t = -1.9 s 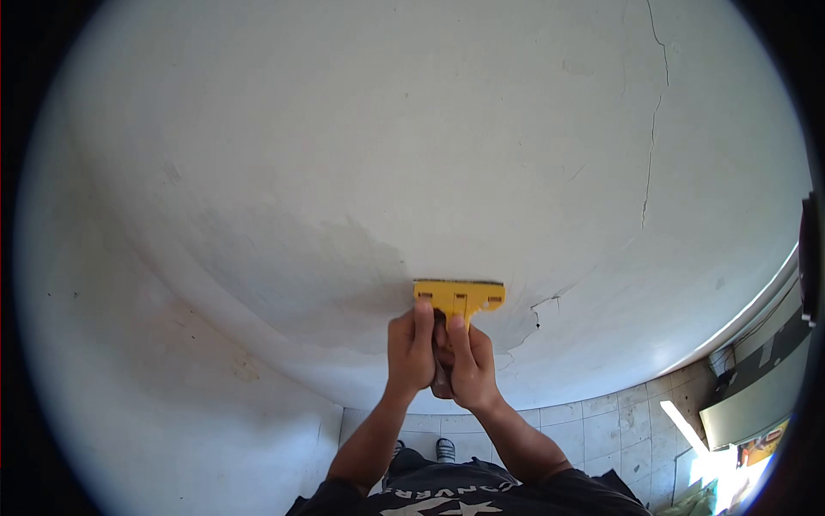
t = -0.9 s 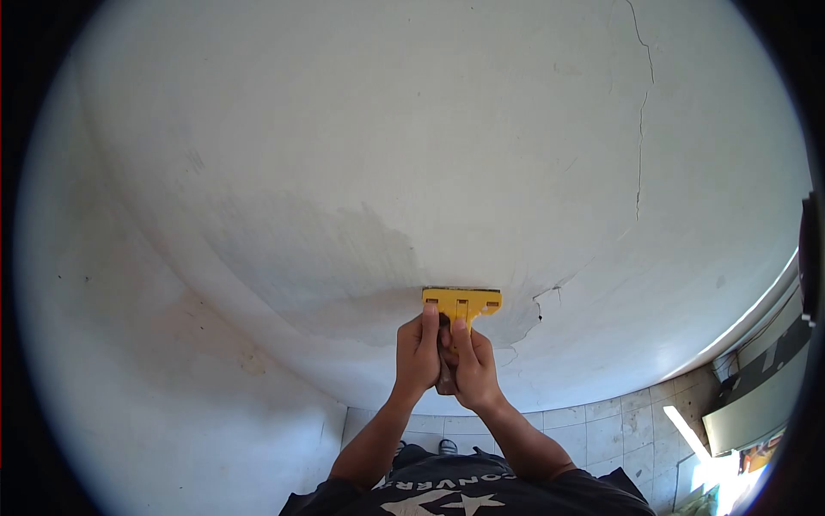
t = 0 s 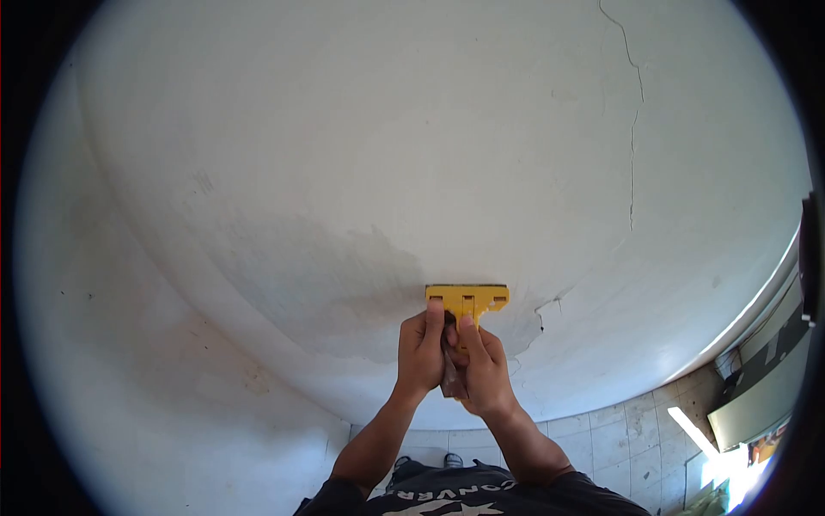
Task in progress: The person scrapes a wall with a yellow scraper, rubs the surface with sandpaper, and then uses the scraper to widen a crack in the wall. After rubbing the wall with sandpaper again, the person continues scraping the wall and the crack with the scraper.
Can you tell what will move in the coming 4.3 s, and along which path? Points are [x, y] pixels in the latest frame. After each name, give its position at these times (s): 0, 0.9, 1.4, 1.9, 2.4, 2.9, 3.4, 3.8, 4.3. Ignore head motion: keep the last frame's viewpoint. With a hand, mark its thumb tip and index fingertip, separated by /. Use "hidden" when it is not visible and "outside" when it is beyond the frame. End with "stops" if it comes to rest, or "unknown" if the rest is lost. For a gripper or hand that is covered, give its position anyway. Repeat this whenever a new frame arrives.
yellow scraper: [468, 307] [466, 315] [501, 416] [447, 429] [398, 470] [447, 461] [443, 414] [508, 334] [515, 324]
folded brown sandpaper: [451, 375] [454, 375] [441, 437] [401, 430] [381, 458] [375, 450] [371, 447] [450, 380] hidden
left hand: [432, 300]/[452, 335] [434, 314]/[449, 343] [441, 423]/[446, 434] [402, 413]/[400, 408] [386, 451]/[395, 445] [370, 440]/[385, 436] [380, 425]/[389, 426] [482, 363]/[494, 356] [532, 318]/[536, 343]
right hand: [473, 318]/[452, 343] [469, 325]/[453, 349] [496, 419]/[487, 429] [445, 437]/[447, 441] [397, 478]/[411, 478] [433, 469]/[453, 467] [432, 429]/[453, 419] [496, 363]/[529, 345] [510, 354]/[539, 330]

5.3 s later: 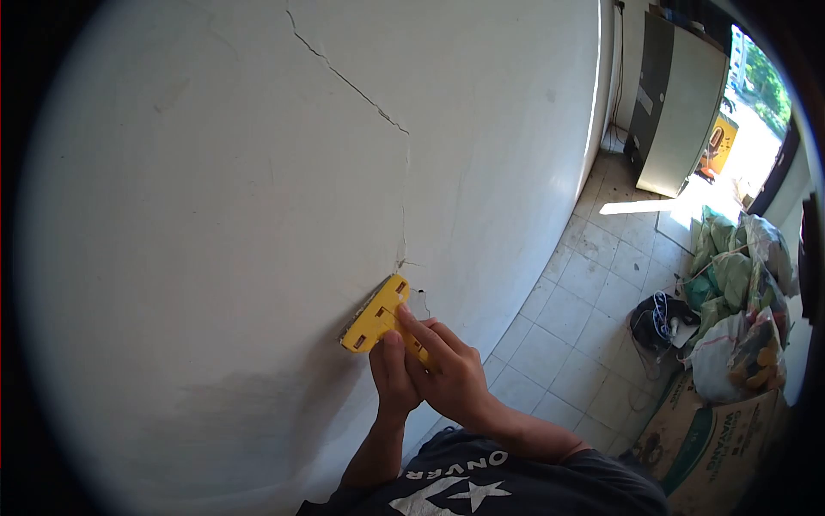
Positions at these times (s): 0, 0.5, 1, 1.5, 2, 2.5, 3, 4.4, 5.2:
yellow scraper: [385, 319] [385, 313] [390, 307] [389, 308] [390, 305] [387, 303] [390, 308] [391, 304] [408, 260]
left hand: [390, 331]/[418, 315] [388, 331]/[411, 316] [386, 326]/[418, 316] [393, 323]/[407, 306] [385, 320]/[410, 310] [383, 318]/[406, 313] [389, 324]/[413, 319] [389, 323]/[411, 333] [410, 282]/[432, 291]
right hand: [407, 352]/[405, 310] [404, 349]/[407, 305] [405, 346]/[412, 297] [406, 345]/[412, 299] [400, 341]/[411, 294] [396, 336]/[409, 294] [399, 342]/[408, 299] [396, 338]/[408, 293] [418, 298]/[428, 259]

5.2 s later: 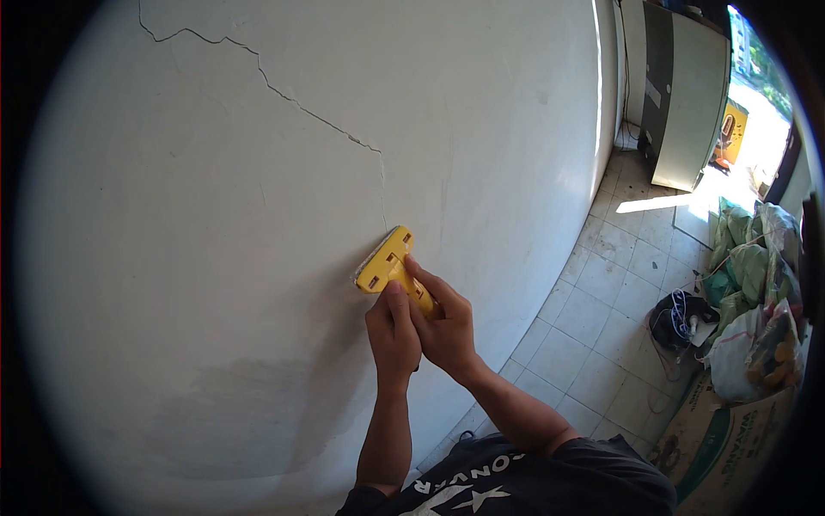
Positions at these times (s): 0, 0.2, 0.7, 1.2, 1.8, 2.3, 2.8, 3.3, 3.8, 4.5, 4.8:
yellow scraper: [392, 266] [399, 307] [393, 326] [388, 320] [389, 339] [377, 335] [373, 337] [374, 318] [370, 318] [371, 298] [373, 302]
folded brown sandpaper: [416, 364] hidden hidden hidden [423, 395] hidden hidden hidden hidden hidden hidden
left hand: [392, 285]/[417, 293] [397, 323]/[425, 316] [388, 339]/[417, 332] [386, 335]/[413, 332] [383, 354]/[416, 338] [370, 348]/[406, 339] [368, 349]/[399, 337] [368, 327]/[398, 319] [361, 334]/[396, 325] [366, 315]/[396, 307] [366, 320]/[394, 309]
right hand: [402, 299]/[410, 264] [412, 333]/[416, 297] [403, 347]/[408, 314] [399, 341]/[405, 310] [401, 361]/[403, 330] [387, 361]/[391, 328] [382, 362]/[386, 330] [385, 344]/[390, 306] [384, 351]/[386, 311] [385, 337]/[390, 297] [385, 341]/[391, 300]

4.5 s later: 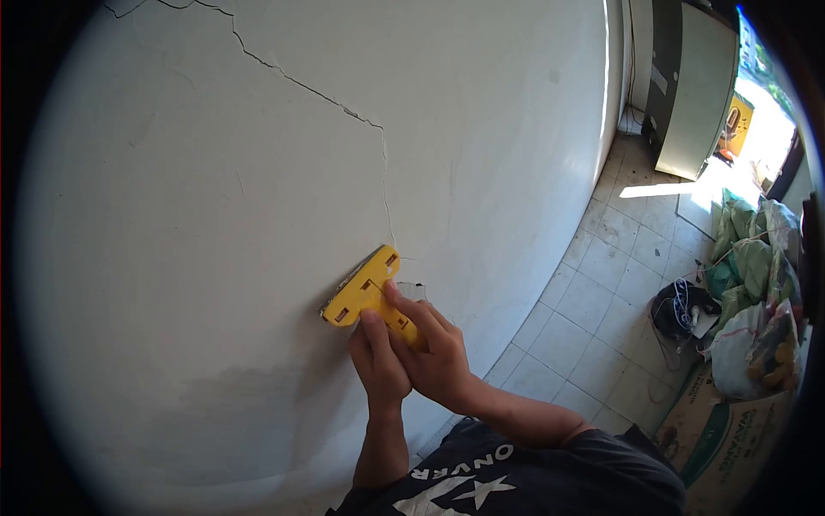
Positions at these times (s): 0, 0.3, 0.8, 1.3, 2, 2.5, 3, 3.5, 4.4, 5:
yellow scraper: [371, 294] [373, 299] [373, 301] [374, 301] [372, 287] [369, 289] [366, 300] [367, 323] [367, 281] [363, 336]
left hand: [365, 315]/[399, 303] [366, 319]/[396, 305] [367, 321]/[397, 305] [363, 318]/[396, 303] [372, 304]/[402, 293] [363, 309]/[394, 298] [351, 325]/[382, 311] [364, 332]/[395, 321] [355, 311]/[386, 297] [357, 350]/[389, 331]
right hand: [387, 337]/[393, 293] [387, 341]/[393, 296] [387, 341]/[394, 294] [387, 334]/[393, 295] [389, 325]/[396, 284] [385, 339]/[390, 290] [381, 342]/[384, 297] [383, 357]/[386, 311] [382, 332]/[386, 285] [382, 370]/[384, 332]

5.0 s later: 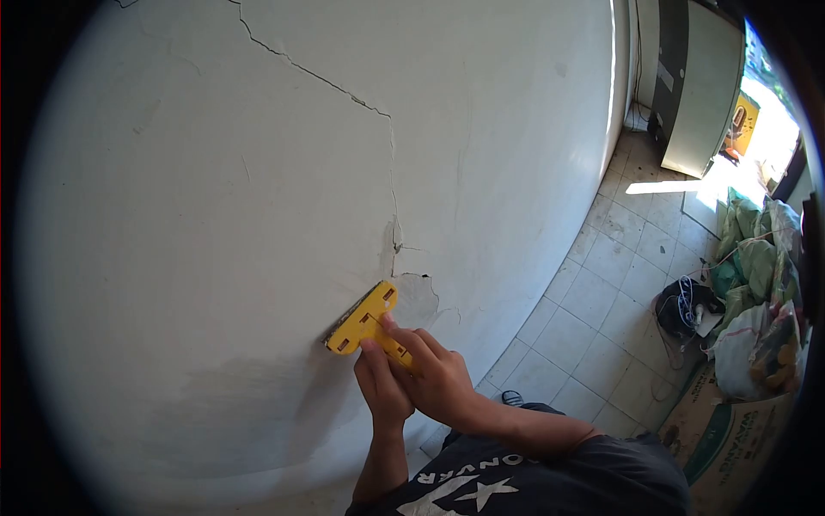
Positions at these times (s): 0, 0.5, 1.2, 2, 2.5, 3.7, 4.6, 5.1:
yellow scraper: [369, 325] [374, 283] [375, 306] [375, 314] [373, 279] [382, 256] [363, 402] [348, 455]
folded brown sandpaper: hidden hidden hidden hidden hidden [426, 367] [460, 511] outside
left hand: [363, 339]/[395, 321] [365, 311]/[402, 298] [368, 327]/[398, 300] [362, 329]/[401, 309] [365, 306]/[403, 290] [374, 274]/[419, 267] [450, 486]/[463, 481] outside
right hand: [388, 360]/[390, 322] [392, 332]/[396, 287] [398, 345]/[397, 304] [395, 349]/[394, 301] [392, 325]/[391, 282] [403, 298]/[406, 253] [385, 424]/[376, 399] [380, 474]/[364, 448]

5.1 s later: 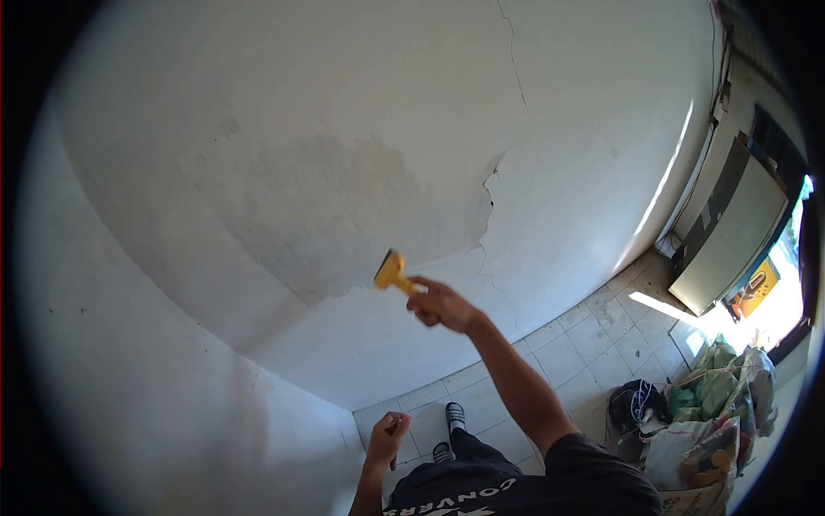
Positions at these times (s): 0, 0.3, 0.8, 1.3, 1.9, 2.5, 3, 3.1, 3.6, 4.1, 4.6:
yellow scraper: [394, 275] [435, 298] [441, 353] [436, 259] [445, 276] [443, 260] [473, 254] [470, 249] [444, 244] [455, 267] [461, 266]
folded brown sandpaper: [393, 446] [399, 445] [436, 402] [463, 390] [424, 373] [411, 362] [411, 361] [410, 359] [406, 355] [426, 330] [463, 308]
left hand: [405, 418]/[409, 422] [407, 412]/[411, 414] [413, 360]/[432, 361] [434, 357]/[450, 357] [397, 336]/[413, 338] [398, 320]/[411, 328] [400, 319]/[413, 327] [400, 317]/[413, 325] [398, 313]/[411, 321] [437, 286]/[441, 286] [467, 268]/[475, 275]
right hand: [414, 296]/[403, 282] [449, 311]/[437, 313] [460, 359]/[453, 374] [447, 263]/[445, 277] [456, 287]/[451, 294] [451, 267]/[444, 278] [461, 267]/[457, 264] [461, 261]/[456, 258] [449, 251]/[442, 265] [464, 276]/[455, 283] [468, 278]/[463, 279]

